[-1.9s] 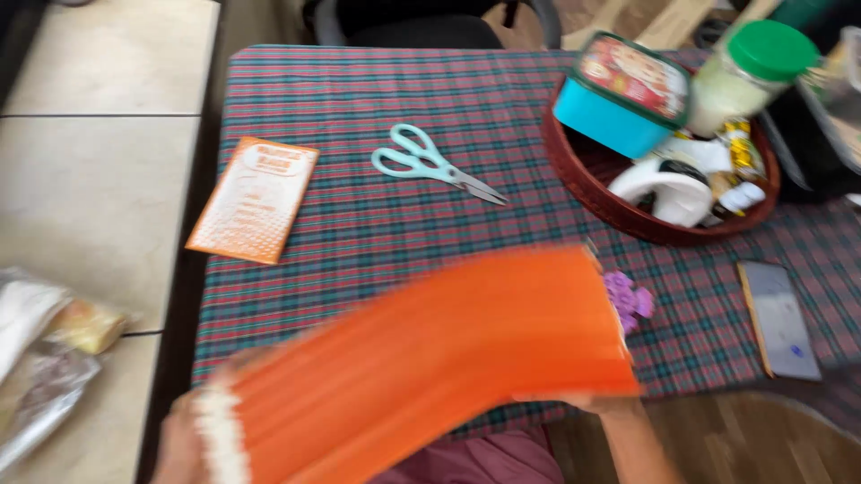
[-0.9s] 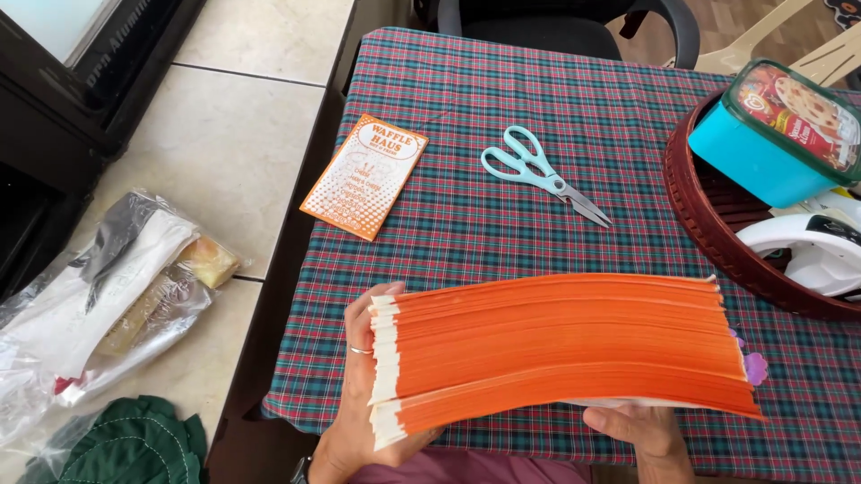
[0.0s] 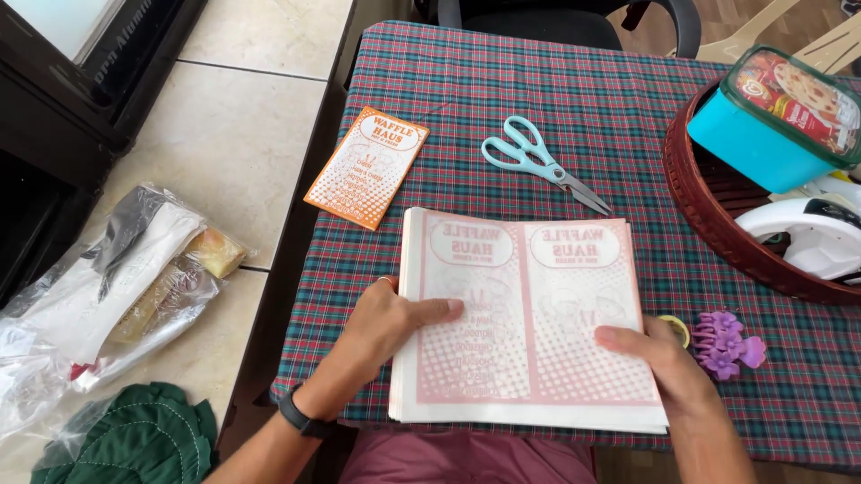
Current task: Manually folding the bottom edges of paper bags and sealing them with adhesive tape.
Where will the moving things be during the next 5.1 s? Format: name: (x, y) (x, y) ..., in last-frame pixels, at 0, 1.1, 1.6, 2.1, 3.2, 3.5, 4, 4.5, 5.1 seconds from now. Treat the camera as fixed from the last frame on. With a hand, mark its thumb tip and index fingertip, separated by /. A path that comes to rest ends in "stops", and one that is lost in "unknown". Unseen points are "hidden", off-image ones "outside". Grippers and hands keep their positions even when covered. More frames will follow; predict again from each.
stack of orange-and-white printed paper sheets: (525, 320) (508, 319) stops
left hand: (458, 314)/(435, 308) (501, 418)/(479, 310) (446, 437)/(400, 349) (425, 413)/(395, 371) (424, 411)/(394, 369) (422, 413)/(402, 378) (420, 413)/(404, 376) (418, 410)/(402, 380) (474, 421)/(437, 381)
right hand: (597, 342)/(572, 320) (585, 388)/(600, 328) (604, 444)/(619, 370) (599, 429)/(606, 372) (595, 426)/(618, 366) (597, 420)/(614, 367) (565, 408)/(576, 390) (565, 407)/(575, 388) (573, 401)/(573, 383)

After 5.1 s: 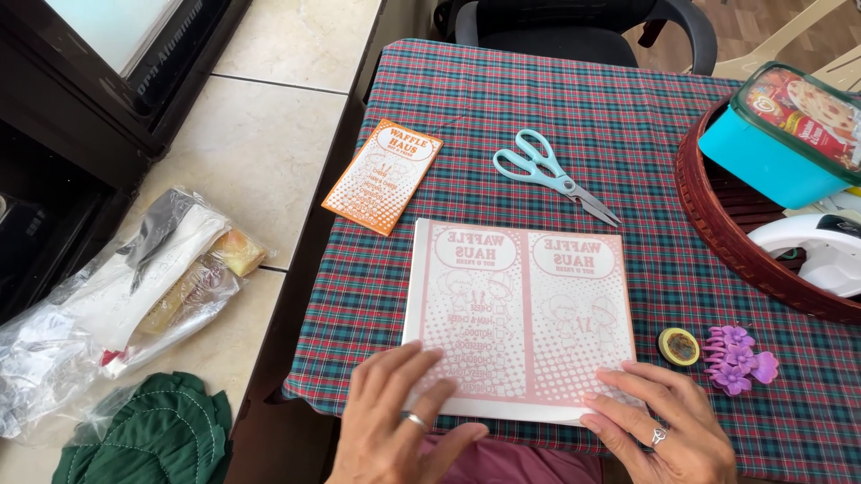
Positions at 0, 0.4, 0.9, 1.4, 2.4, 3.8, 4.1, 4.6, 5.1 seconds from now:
left hand: (488, 427)/(453, 386) (518, 418)/(493, 393) (514, 401)/(493, 393) (518, 414)/(491, 395) (427, 418)/(415, 390) (432, 415)/(415, 404) (427, 401)/(415, 397) (429, 384)/(400, 396) (431, 386)/(410, 395)
right hand: (587, 413)/(588, 394) (587, 406)/(594, 395) (590, 411)/(594, 397) (552, 401)/(547, 400) (532, 412)/(534, 404) (534, 415)/(533, 403) (533, 413)/(537, 405) (537, 402)/(539, 390) (538, 408)/(536, 398)

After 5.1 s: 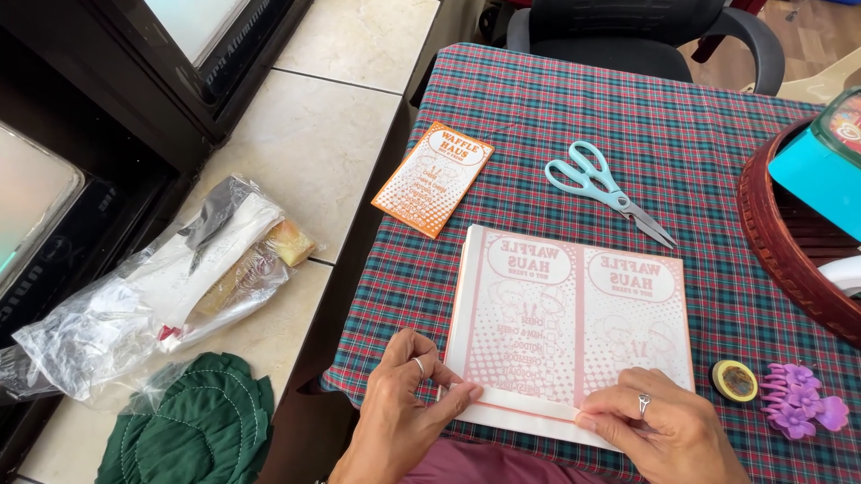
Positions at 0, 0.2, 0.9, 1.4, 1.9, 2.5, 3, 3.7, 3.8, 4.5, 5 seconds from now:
small yellow tape roll: (736, 380) (736, 380) (736, 380) (736, 380) (736, 380) (736, 380) (736, 380) (640, 440) (685, 446) (622, 424) (601, 419)
left hand: (475, 387)/(453, 394) (475, 389)/(456, 394) (507, 416)/(501, 416) (525, 419)/(557, 408) (534, 416)/(591, 415) (527, 408)/(593, 412) (509, 406)/(594, 408) (518, 413)/(591, 414) (521, 410)/(592, 412) (517, 408)/(591, 408) (537, 426)/(536, 401)
right hand: (583, 421)/(582, 411) (582, 422)/(582, 412) (602, 424)/(610, 421) (603, 422)/(610, 416) (644, 431)/(644, 425) (666, 432)/(674, 420) (716, 402)/(737, 384) (622, 458)/(629, 445) (662, 464)/(665, 443) (608, 445)/(612, 428) (581, 437)/(592, 400)

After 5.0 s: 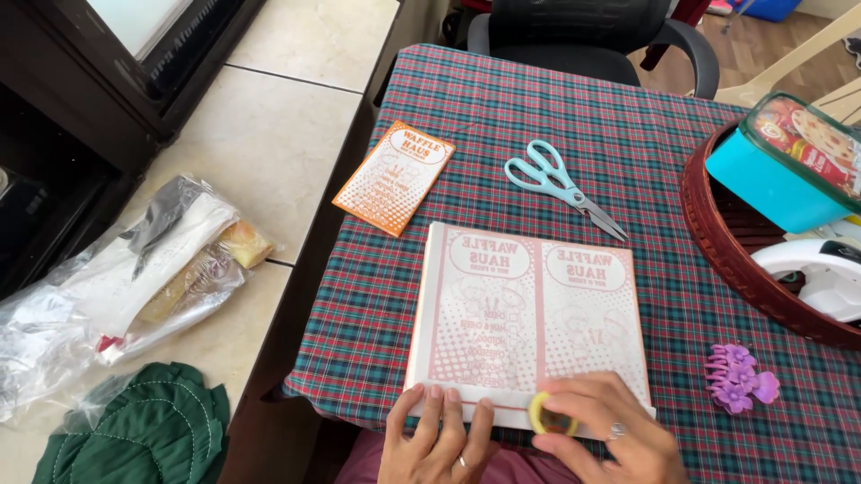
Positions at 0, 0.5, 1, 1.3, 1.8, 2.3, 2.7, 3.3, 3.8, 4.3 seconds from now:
small yellow tape roll: (553, 415) (528, 406) (506, 404) (482, 400) (507, 394) (377, 362) (384, 373) (481, 390) (524, 405) (568, 417)
left hand: (493, 425)/(491, 400) (491, 423)/(484, 392) (491, 420)/(479, 390) (498, 439)/(495, 401) (523, 426)/(512, 403) (407, 376)/(397, 361) (424, 389)/(415, 380) (483, 417)/(480, 391) (491, 428)/(481, 388) (505, 418)/(516, 399)
right hand: (534, 434)/(543, 397) (509, 428)/(528, 382) (488, 425)/(503, 386) (477, 408)/(485, 381) (528, 422)/(530, 401) (525, 417)/(527, 400) (528, 425)/(530, 405) (531, 428)/(540, 393) (502, 412)/(518, 399) (548, 427)/(562, 409)

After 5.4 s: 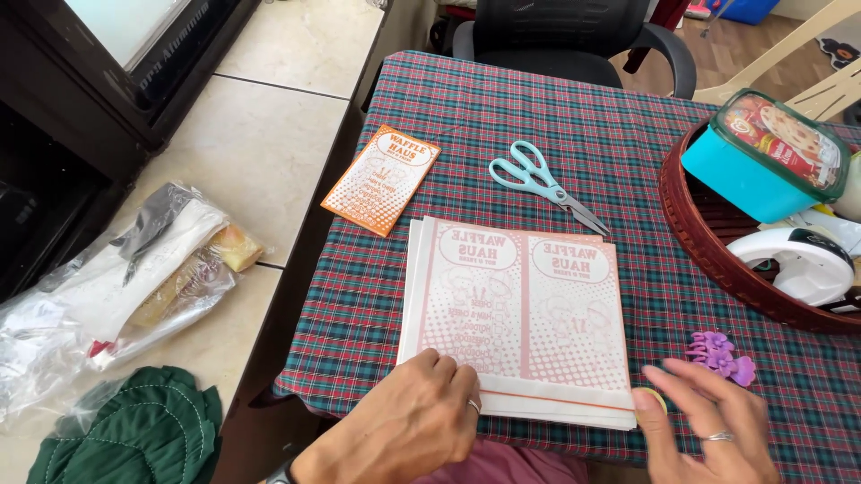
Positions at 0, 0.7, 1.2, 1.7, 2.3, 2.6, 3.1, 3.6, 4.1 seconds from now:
single printed Waffle Haus paper bag sheet: (525, 315) (493, 328) (496, 292) (508, 292) (501, 295) stops
small yellow tape roll: (648, 403) (648, 405) (647, 407) (652, 413) (648, 419) (644, 422) (643, 420) (640, 419) (648, 411)
left hand: (461, 386)/(442, 418) (432, 400)/(451, 378) (517, 409)/(518, 380) (515, 395)/(510, 406) (562, 394)/(536, 394) (558, 393)/(531, 393) (558, 393)/(530, 391) (555, 392)/(532, 388) (553, 390)/(536, 375)
right hand: (637, 387)/(647, 370) (555, 393)/(546, 379) (598, 401)/(590, 390) (591, 419)/(593, 406) (598, 417)/(595, 394) (599, 409)/(594, 406) (591, 407)/(594, 408) (588, 407)/(595, 410) (590, 434)/(581, 429)

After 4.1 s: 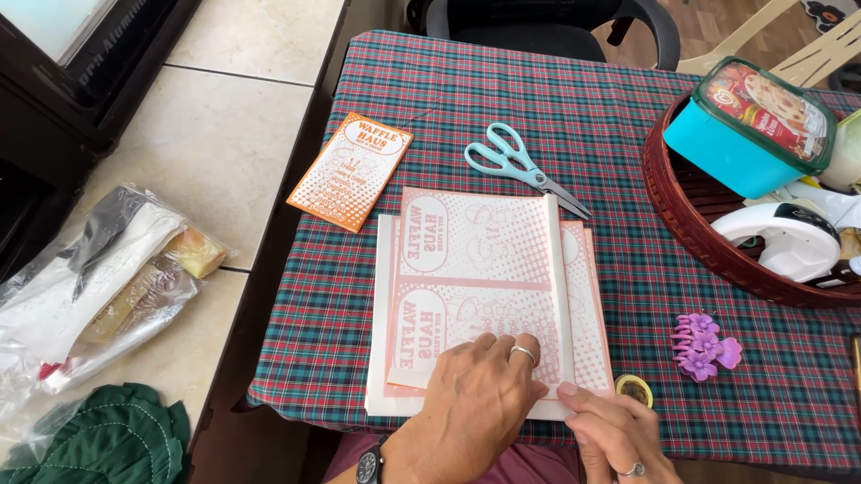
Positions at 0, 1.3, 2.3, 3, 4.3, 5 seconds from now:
single printed Waffle Haus paper bag sheet: (480, 284) (495, 277) (497, 281) stops
left hand: (540, 377)/(522, 364) (416, 366)/(400, 367) (444, 383)/(438, 389) (492, 423)/(465, 390) (515, 441)/(520, 394) (422, 414)/(428, 372)
right hand: (578, 424)/(568, 419) (520, 420)/(525, 389) (533, 423)/(529, 391) (547, 414)/(538, 396) (552, 422)/(541, 403) (559, 416)/(540, 406)

